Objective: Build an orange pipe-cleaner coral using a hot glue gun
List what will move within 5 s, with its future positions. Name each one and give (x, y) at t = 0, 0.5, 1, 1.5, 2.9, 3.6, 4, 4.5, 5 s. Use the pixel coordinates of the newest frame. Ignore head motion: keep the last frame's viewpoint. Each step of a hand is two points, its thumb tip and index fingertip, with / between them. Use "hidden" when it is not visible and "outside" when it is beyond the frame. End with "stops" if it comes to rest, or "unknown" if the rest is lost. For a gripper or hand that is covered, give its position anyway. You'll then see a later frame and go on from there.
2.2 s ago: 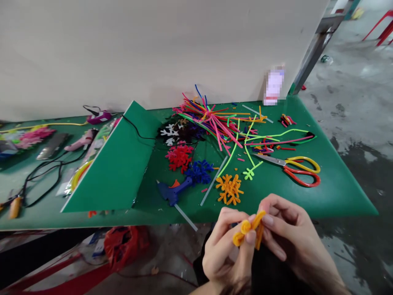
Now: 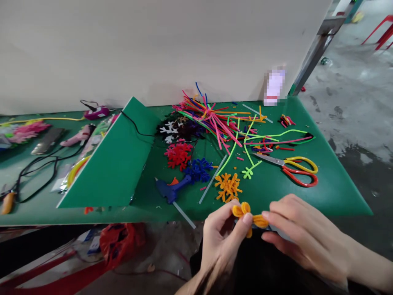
small orange looped pipe-cleaner piece: (249, 217) (265, 244) (260, 243) (258, 247) (223, 205) (230, 205) (232, 209) (230, 215) (231, 227)
left hand: (251, 211)/(247, 228) (276, 248)/(267, 261) (258, 243)/(260, 249) (258, 246)/(255, 254) (225, 209)/(225, 225) (229, 207)/(231, 218) (234, 212)/(232, 223) (226, 218)/(232, 229) (229, 224)/(230, 247)
right hand: (275, 234)/(261, 224) (274, 242)/(280, 256) (271, 234)/(271, 240) (269, 242)/(267, 247) (235, 208)/(232, 212) (243, 187)/(236, 186) (233, 203)/(238, 204) (240, 221)/(237, 228) (246, 234)/(241, 244)

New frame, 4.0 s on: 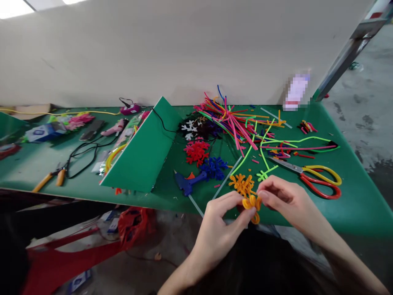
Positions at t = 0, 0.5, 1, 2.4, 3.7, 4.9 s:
small orange looped pipe-cleaner piece: (252, 206) (252, 210) (252, 221) (253, 206) (231, 208) (184, 230)
blue hot glue gun: (187, 182) (187, 182) (187, 182) (187, 182) (187, 182) (222, 159)
left hand: (255, 209)/(252, 219) (248, 212)/(254, 224) (251, 219)/(251, 240) (249, 207)/(249, 220) (231, 207)/(230, 211) (184, 233)/(184, 226)
right hand: (254, 200)/(259, 202) (262, 218)/(258, 223) (268, 231)/(264, 238) (264, 196)/(261, 203) (275, 174)/(268, 173) (230, 167)/(224, 161)

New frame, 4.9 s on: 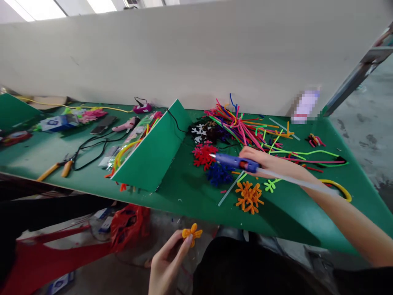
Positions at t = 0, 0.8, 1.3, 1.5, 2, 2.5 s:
small orange looped pipe-cleaner piece: (192, 234) (204, 223) stops
blue hot glue gun: (238, 163) (266, 183) (263, 186) (265, 186) stops
left hand: (193, 236)/(191, 230) (206, 225)/(205, 224) (204, 224)/(204, 227) stops
right hand: (244, 172)/(238, 166) (268, 194)/(277, 190) (265, 194)/(277, 193) (267, 194)/(280, 194) stops

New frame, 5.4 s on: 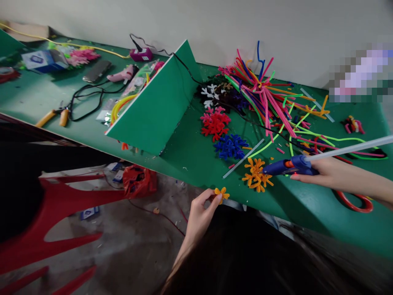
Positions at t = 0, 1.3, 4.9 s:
small orange looped pipe-cleaner piece: (222, 193) (258, 199) hidden
blue hot glue gun: (290, 166) (286, 164) (302, 175)
left hand: (221, 194)/(220, 202) (255, 201)/(258, 202) (259, 170)/(260, 171)
right hand: (292, 179)/(293, 177) (284, 173)/(295, 177) (308, 183)/(321, 185)

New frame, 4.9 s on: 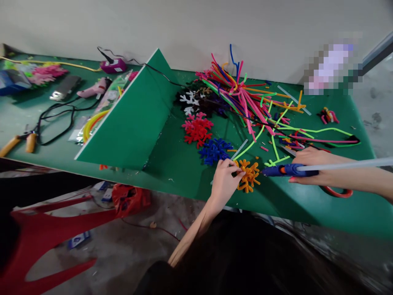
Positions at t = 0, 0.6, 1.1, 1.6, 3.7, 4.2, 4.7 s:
blue hot glue gun: (287, 170) (285, 170) (287, 171) (285, 168) (168, 153) stops
left hand: (245, 171)/(245, 172) (247, 175)/(249, 171) (244, 174)/(246, 170) (225, 178)/(230, 163) unknown
right hand: (286, 181)/(299, 180) (285, 181)/(296, 179) (286, 182)/(296, 179) (287, 179)/(297, 176) (319, 84)/(320, 84) (324, 94)/(319, 98) (253, 177)/(256, 182)

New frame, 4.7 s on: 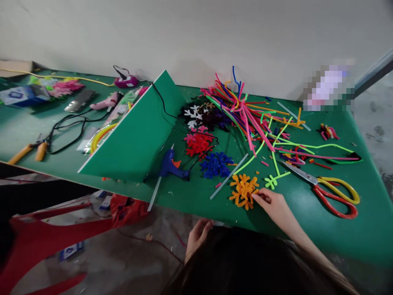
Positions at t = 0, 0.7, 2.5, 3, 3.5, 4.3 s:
orange pipe-cleaner coral: (244, 191) (268, 212) (268, 235) outside (258, 238) (247, 200)
right hand: (252, 194)/(256, 200) (292, 228)/(289, 235) unknown

